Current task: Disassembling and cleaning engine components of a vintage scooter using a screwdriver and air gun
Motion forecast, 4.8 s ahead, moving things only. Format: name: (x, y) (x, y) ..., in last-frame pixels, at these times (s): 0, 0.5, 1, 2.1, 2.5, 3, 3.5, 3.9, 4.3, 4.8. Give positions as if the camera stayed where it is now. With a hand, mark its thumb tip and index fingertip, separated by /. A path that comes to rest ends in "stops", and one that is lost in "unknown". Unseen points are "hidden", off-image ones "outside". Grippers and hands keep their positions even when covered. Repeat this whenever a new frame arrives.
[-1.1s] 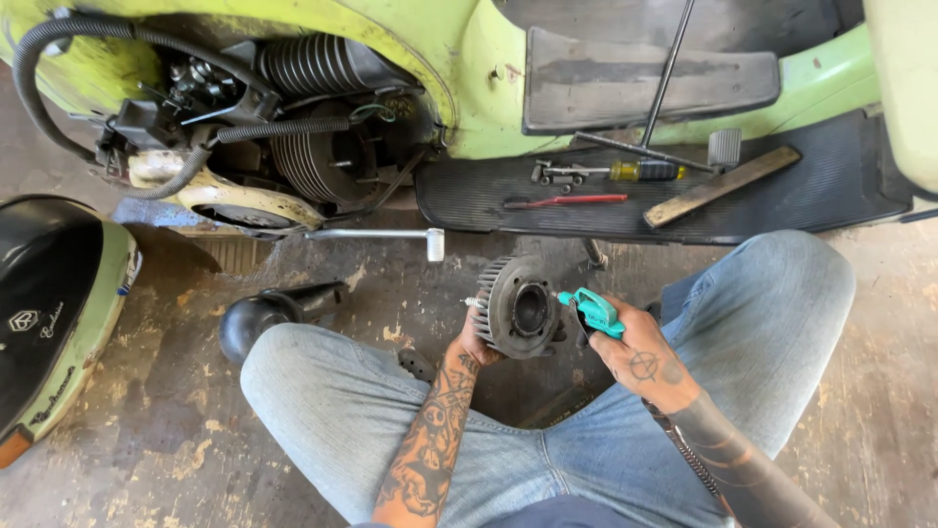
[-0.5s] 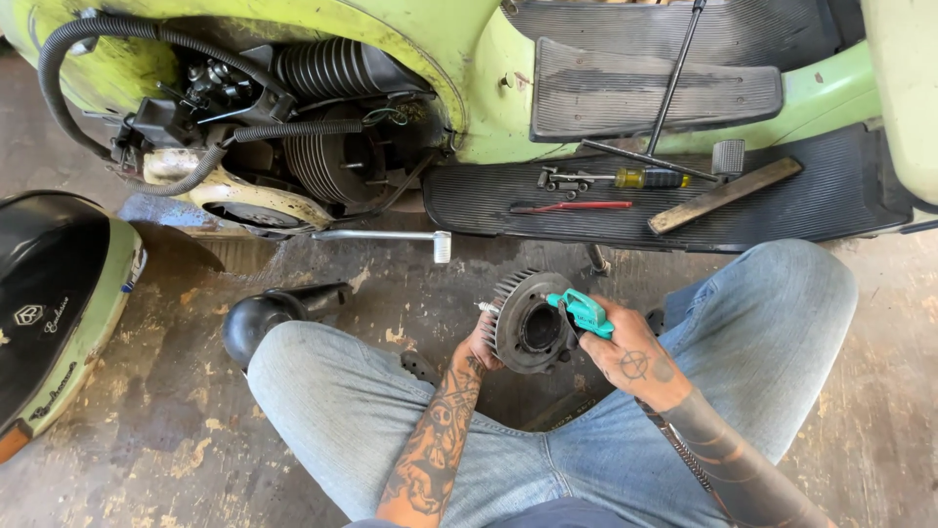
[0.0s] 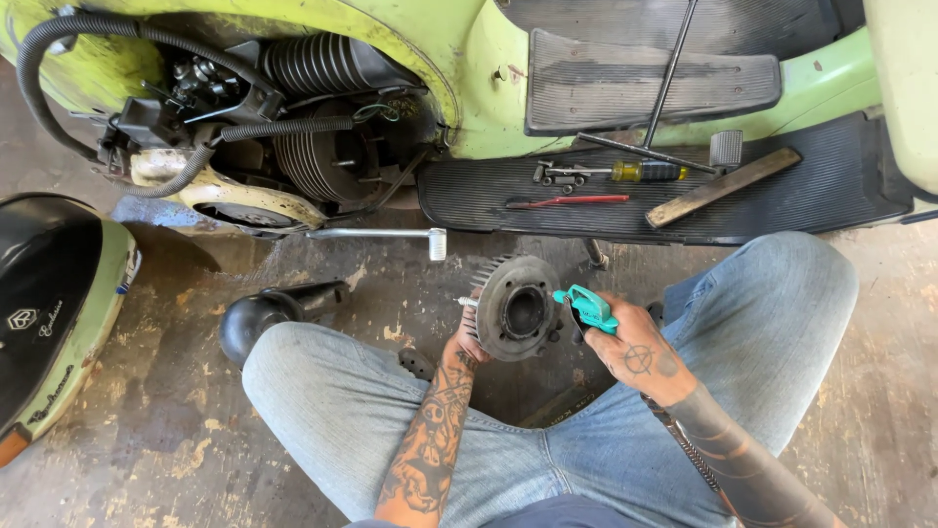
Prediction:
finned metal cylinder head: (514, 308) (511, 312) (493, 297) (503, 299) (501, 290) (501, 276) (496, 274) (503, 274) (506, 276) (516, 283)
teal air blow gun: (589, 308) (590, 309) (574, 335) (542, 354) (566, 341) (566, 326) (566, 320) (559, 311) (564, 312) (597, 302)
left hand: (480, 286)/(519, 286) (483, 284)/(521, 285) (481, 279)/(517, 280) (486, 281)/(518, 281) (485, 275)/(510, 277) (513, 275)/(471, 266) (518, 293)/(458, 257) (523, 307)/(472, 252) (527, 308)/(477, 254) (524, 309)/(494, 260)
right hand: (593, 339)/(586, 325) (589, 342)/(588, 327) (580, 366)/(574, 352) (550, 379)/(540, 359) (570, 372)/(556, 346) (569, 353)/(566, 327) (569, 345)/(564, 318) (562, 336)/(555, 309) (562, 337)/(557, 311) (592, 331)/(593, 313)

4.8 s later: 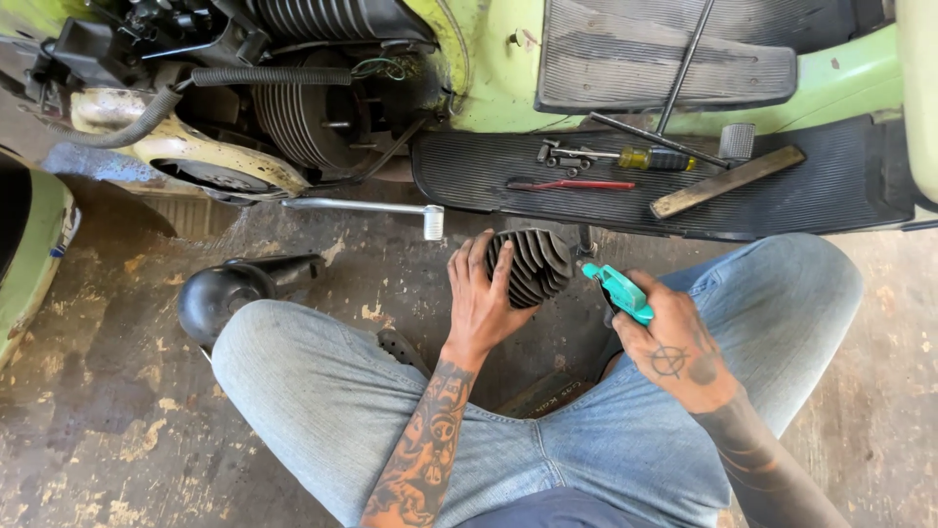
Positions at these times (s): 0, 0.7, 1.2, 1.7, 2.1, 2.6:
teal air blow gun: (621, 293) (597, 288) (575, 308) (554, 310) (558, 300) (569, 313)
left hand: (532, 295)/(511, 241) (536, 297)/(525, 246) (535, 283)/(493, 231) (530, 283)/(493, 226) (539, 288)/(509, 232) (535, 286)/(502, 227)
right hand: (615, 323)/(616, 304) (597, 321)/(593, 293) (583, 335)/(575, 308) (563, 337)/(560, 306) (564, 329)/(562, 294) (573, 340)/(569, 309)

